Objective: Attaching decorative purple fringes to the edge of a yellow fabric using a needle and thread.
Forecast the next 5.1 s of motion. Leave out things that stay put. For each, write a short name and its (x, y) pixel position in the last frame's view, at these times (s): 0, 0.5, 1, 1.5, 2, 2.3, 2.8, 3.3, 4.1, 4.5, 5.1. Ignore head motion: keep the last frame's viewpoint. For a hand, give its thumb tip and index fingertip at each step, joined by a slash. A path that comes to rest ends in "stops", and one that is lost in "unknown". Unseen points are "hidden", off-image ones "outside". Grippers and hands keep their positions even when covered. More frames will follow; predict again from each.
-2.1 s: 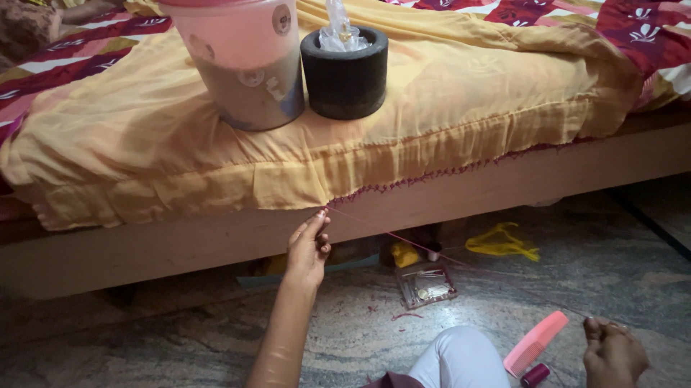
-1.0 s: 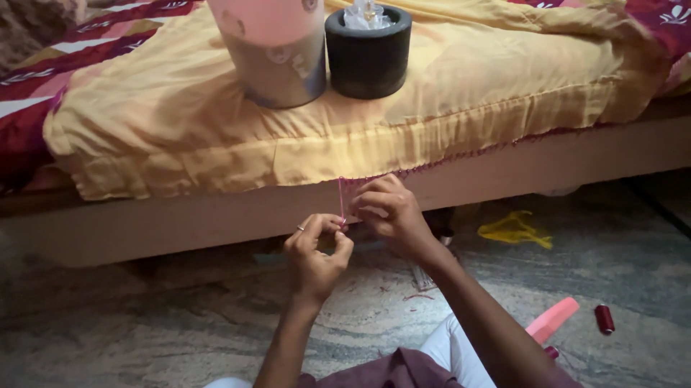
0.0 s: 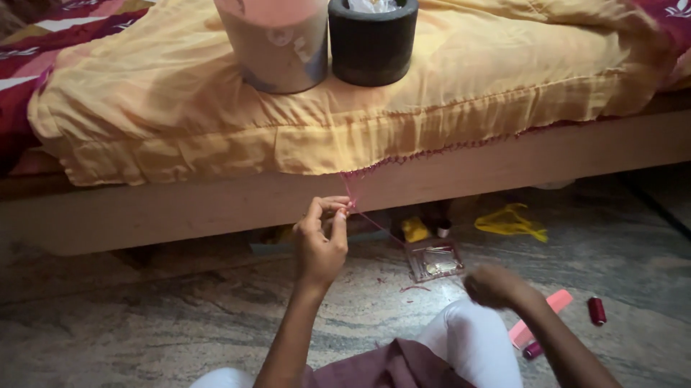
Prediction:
purple thread strand: (370, 221) (351, 201) (341, 199) (339, 200) (351, 224) (346, 227) (337, 185) (343, 173) (350, 165) (351, 159) (350, 171)
left hand: (341, 210)/(342, 209) (341, 208)/(343, 209) (333, 210)/(335, 207) (334, 213)/(335, 215) (330, 205)/(333, 204) (334, 189)/(335, 190) (332, 193)/(334, 196) (328, 174)/(334, 183) (347, 164)/(345, 161) (347, 155)/(348, 155) (337, 175)/(335, 173)
right hand: (473, 290)/(481, 297) (431, 282)/(426, 274) (352, 231)/(340, 232) (349, 206)/(346, 191) (367, 253)/(359, 255) (363, 272)/(358, 275) (345, 186)/(344, 178) (355, 176)/(359, 172) (356, 156)/(353, 159) (361, 153)/(365, 139) (354, 177)/(355, 175)

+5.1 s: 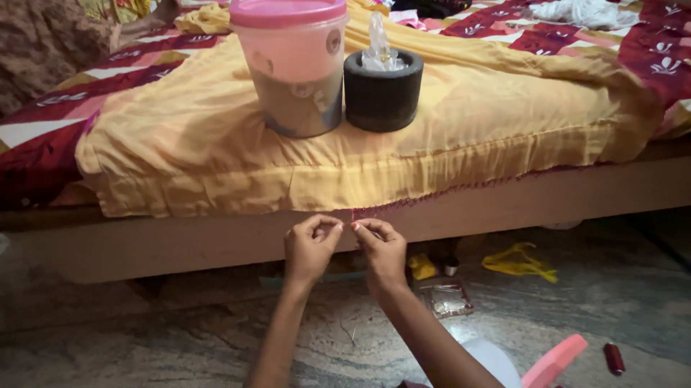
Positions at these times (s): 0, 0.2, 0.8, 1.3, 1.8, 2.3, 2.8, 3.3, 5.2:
purple thread strand: (352, 220) (350, 222) (350, 219) (345, 218) (355, 215) (354, 212) (350, 215) (343, 221) (338, 220)
left hand: (340, 224)/(337, 222) (336, 229)/(334, 231) (335, 225)/(334, 230) (325, 192)/(339, 223) (351, 216)/(351, 214) (346, 210)/(344, 207) (340, 220)/(339, 212) (326, 225)/(324, 229) (335, 223)/(334, 221)
right hand: (356, 226)/(358, 224) (357, 225)/(356, 225) (362, 221)/(355, 224) (358, 223)/(355, 215) (360, 213)/(359, 215) (360, 215)/(361, 209) (355, 222)/(356, 220) (361, 217)/(353, 220) outside

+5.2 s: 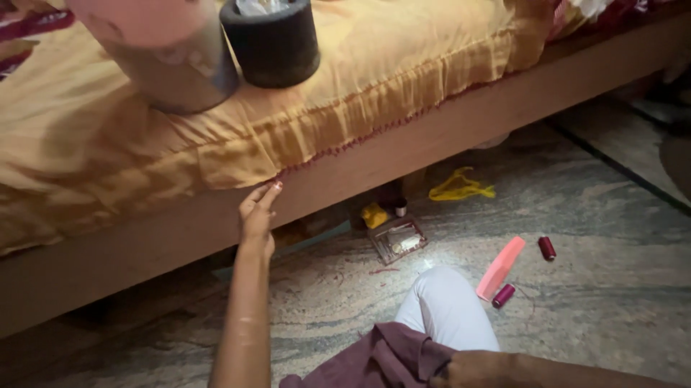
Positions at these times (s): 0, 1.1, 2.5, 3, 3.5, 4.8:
black-handled metal scissors: hidden (355, 202) (363, 238) hidden hidden hidden
purple thread strand: (280, 183) (283, 213) (272, 218) (271, 227) (288, 265) (375, 299)
left hand: (277, 187)/(276, 185) (273, 195)/(277, 192) (264, 205)/(265, 205) (262, 207)/(260, 206) (273, 237)/(276, 239) (312, 326)/(314, 328)
right hand: (451, 387)/(446, 384) (374, 239)/(390, 221) (383, 273)/(392, 250) unknown

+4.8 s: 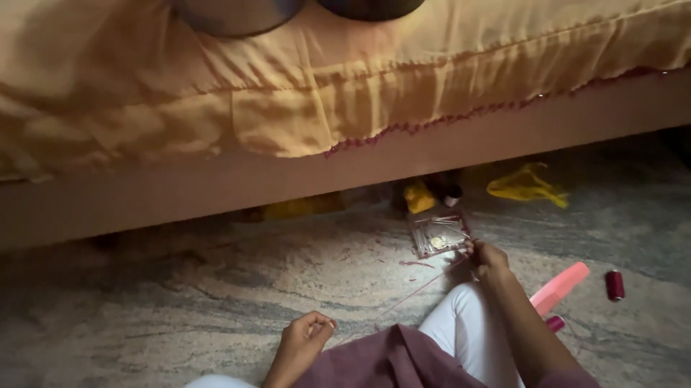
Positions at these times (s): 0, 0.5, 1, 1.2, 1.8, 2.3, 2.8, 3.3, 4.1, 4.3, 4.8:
purple thread strand: (402, 302) (384, 283) (376, 283) (378, 282) (389, 297) (405, 337) (404, 335) (399, 342) (405, 345) (383, 350) (390, 358)
sewing needle: (462, 248) (449, 254) (434, 261) (435, 257) (387, 228) (402, 253) (391, 282) (380, 282) (375, 276) hidden hidden
left hand: (330, 325)/(331, 326) (334, 321)/(334, 321) (334, 317)/(330, 317) (334, 313)/(328, 313) (370, 248)/(382, 252) (363, 274)/(367, 264) (361, 283)/(361, 271) (358, 284)/(356, 271) (357, 279)/(357, 267) (357, 279)/(356, 268) (368, 274)/(365, 265)
right hand: (472, 240)/(469, 238) (432, 226)/(432, 221) (425, 233)/(426, 233) (423, 224)/(428, 223) (390, 252)/(386, 242) (417, 266)/(408, 242) (415, 285)/(406, 276) (402, 282)/(393, 274) (394, 280)/(388, 271) (385, 287)/(379, 273) (376, 282)/(370, 256)

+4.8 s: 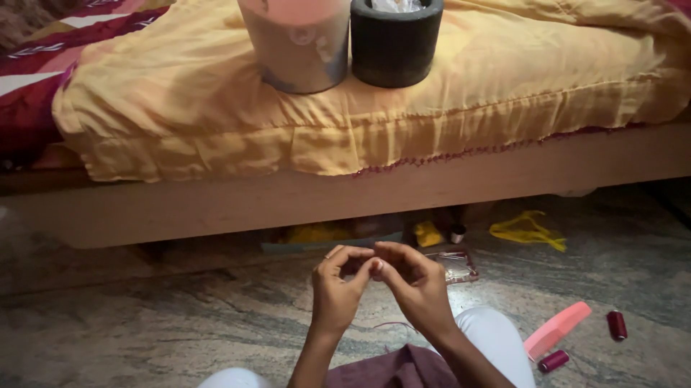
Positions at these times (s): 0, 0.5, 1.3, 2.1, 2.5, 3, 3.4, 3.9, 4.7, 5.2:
purple thread strand: (389, 322) (402, 310) (427, 295) (352, 209) (351, 210) (350, 208) (352, 213) (351, 211) (352, 206) (353, 195)
left hand: (374, 259)/(372, 253) (378, 263)/(378, 256) (358, 179)/(349, 184) (346, 176)/(342, 187) (345, 172)/(342, 187) (348, 174)/(341, 186) (349, 181)/(342, 192) (349, 177)/(341, 190) (349, 179)/(344, 190) (350, 183)/(348, 186)
right hand: (380, 264)/(376, 247) (405, 231)/(392, 228) (393, 201)/(388, 192) (363, 194)/(366, 190) (362, 192)/(364, 186) (363, 195)/(364, 190) (362, 197)/(364, 193) (361, 194)/(364, 191) (361, 187)/(363, 185) (381, 162)/(380, 157)

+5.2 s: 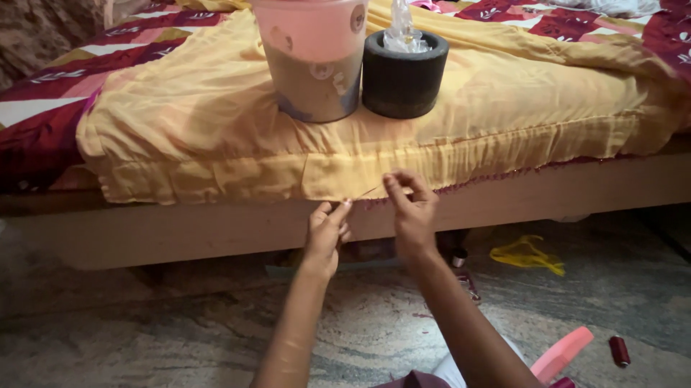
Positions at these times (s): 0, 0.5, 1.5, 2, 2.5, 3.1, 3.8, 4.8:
purple thread strand: (354, 216) (388, 243) (443, 265) (442, 263) (357, 221) (357, 222) (356, 232) (358, 264)
left hand: (351, 203)/(349, 206) (358, 233)/(363, 230) (351, 215)/(355, 211) (349, 216)/(349, 216) (351, 240)/(351, 239) (345, 247)/(344, 247) (348, 251)/(349, 250) (341, 230)/(341, 231)
right hand: (383, 183)/(382, 179) (428, 283)/(425, 286) (577, 336)/(578, 336) (576, 333)/(580, 331) (403, 233)/(402, 227) (367, 234)/(364, 228) (379, 286)/(371, 278) (379, 335)/(380, 328)

